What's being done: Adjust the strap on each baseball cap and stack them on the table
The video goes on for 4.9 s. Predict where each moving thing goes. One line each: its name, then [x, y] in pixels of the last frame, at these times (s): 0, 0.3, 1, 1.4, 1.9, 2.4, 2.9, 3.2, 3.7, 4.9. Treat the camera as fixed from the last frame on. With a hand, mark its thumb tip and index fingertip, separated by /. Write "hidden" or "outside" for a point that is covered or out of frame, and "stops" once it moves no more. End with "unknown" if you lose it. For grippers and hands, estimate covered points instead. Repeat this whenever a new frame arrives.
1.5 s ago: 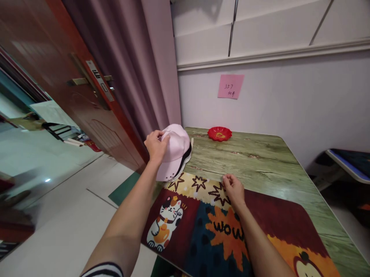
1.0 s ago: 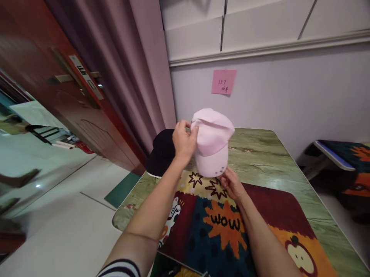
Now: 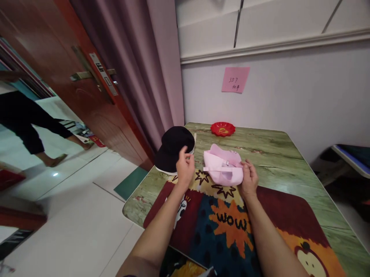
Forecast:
left hand: [191, 156]/[187, 146] [208, 153]/[210, 149] [216, 153]/[217, 156] [211, 145]/[213, 145] [212, 146]/[215, 145] [216, 146]/[219, 145] [227, 150]/[229, 146] [224, 148]/[226, 145] [225, 148]/[224, 144] [226, 153]/[228, 148]

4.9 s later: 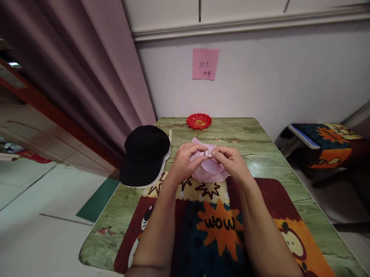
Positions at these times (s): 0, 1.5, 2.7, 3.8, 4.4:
pink baseball cap: [209, 164] [206, 163] [205, 164] [201, 162] [204, 161]
left hand: [207, 157]/[209, 151] [207, 157]/[206, 151] [203, 154]/[199, 144] [192, 151]/[191, 154] [194, 150]/[193, 155]
right hand: [211, 153]/[212, 162] [207, 153]/[208, 154] [204, 155]/[204, 147] [205, 156]/[202, 153] [214, 164]/[216, 164]

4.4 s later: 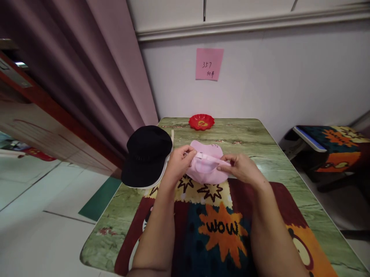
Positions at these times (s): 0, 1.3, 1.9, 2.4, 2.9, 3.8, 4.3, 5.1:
pink baseball cap: [207, 163] [207, 158] [211, 159] stops
left hand: [197, 151]/[196, 157] [201, 150]/[202, 152] [207, 152]/[208, 148] [212, 158]/[213, 151] [219, 157]/[214, 150] [213, 157]/[216, 153] [214, 157]/[217, 152] [218, 159]/[215, 153]
right hand: [217, 166]/[219, 166] [207, 157]/[207, 153] [215, 151]/[215, 155] [218, 147]/[218, 155] [218, 146]/[218, 152] [216, 154]/[217, 156] stops

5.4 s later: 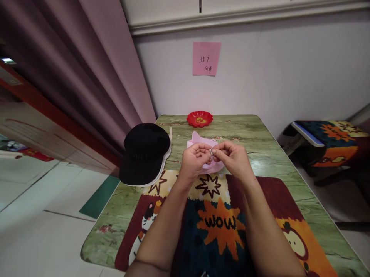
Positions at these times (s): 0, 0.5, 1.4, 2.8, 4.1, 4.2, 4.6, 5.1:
left hand: [215, 154]/[211, 150] [210, 155]/[202, 144] [202, 153]/[196, 145] [199, 154]/[198, 155] [206, 154]/[206, 157] [205, 155]/[206, 158] [204, 151]/[204, 154] [196, 148]/[198, 145]
right hand: [211, 150]/[213, 151] [209, 156]/[208, 144] [209, 152]/[205, 147] [207, 155]/[206, 153] [207, 154]/[206, 157] [207, 153]/[209, 158] [206, 152]/[209, 157] [215, 147]/[210, 147]

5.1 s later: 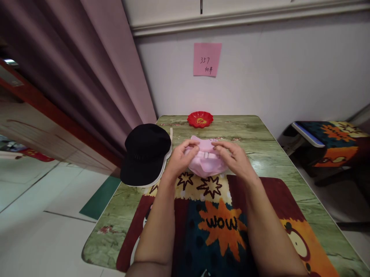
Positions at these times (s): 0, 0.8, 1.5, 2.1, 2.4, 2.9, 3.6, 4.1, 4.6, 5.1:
pink baseball cap: [207, 158] [214, 157] [218, 160] [211, 127] [235, 125] [262, 142] [265, 138] [261, 149] stops
left hand: [198, 148]/[200, 145] [195, 152]/[196, 149] [191, 141]/[202, 142] [197, 142]/[195, 138] [204, 144]/[202, 144] [204, 143]/[200, 145] [204, 143]/[200, 145] [172, 137]/[167, 135] [148, 143]/[136, 139] [133, 142]/[131, 142]
right hand: [217, 148]/[212, 147] [229, 154]/[226, 149] [234, 143]/[234, 142] [229, 142]/[227, 141] [251, 136]/[252, 136] [278, 150]/[277, 150] [260, 147]/[282, 146] [250, 160]/[267, 157] unknown

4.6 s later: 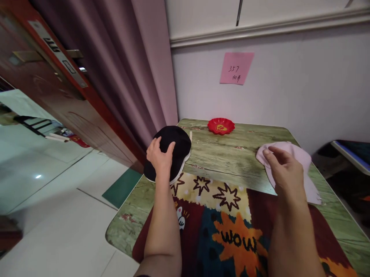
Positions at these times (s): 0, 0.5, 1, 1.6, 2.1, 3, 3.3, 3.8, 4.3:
black baseball cap: [171, 151] [167, 148] [232, 151] [234, 145] [229, 160] [230, 166] [229, 167] [234, 167] [234, 167]
left hand: [173, 143]/[163, 138] [162, 140]/[160, 140] [218, 145]/[216, 142] [221, 155]/[220, 158] [207, 147]/[208, 149] [219, 158]/[223, 155] [220, 159]/[226, 157] [236, 162]/[238, 154] [231, 156]/[230, 151]

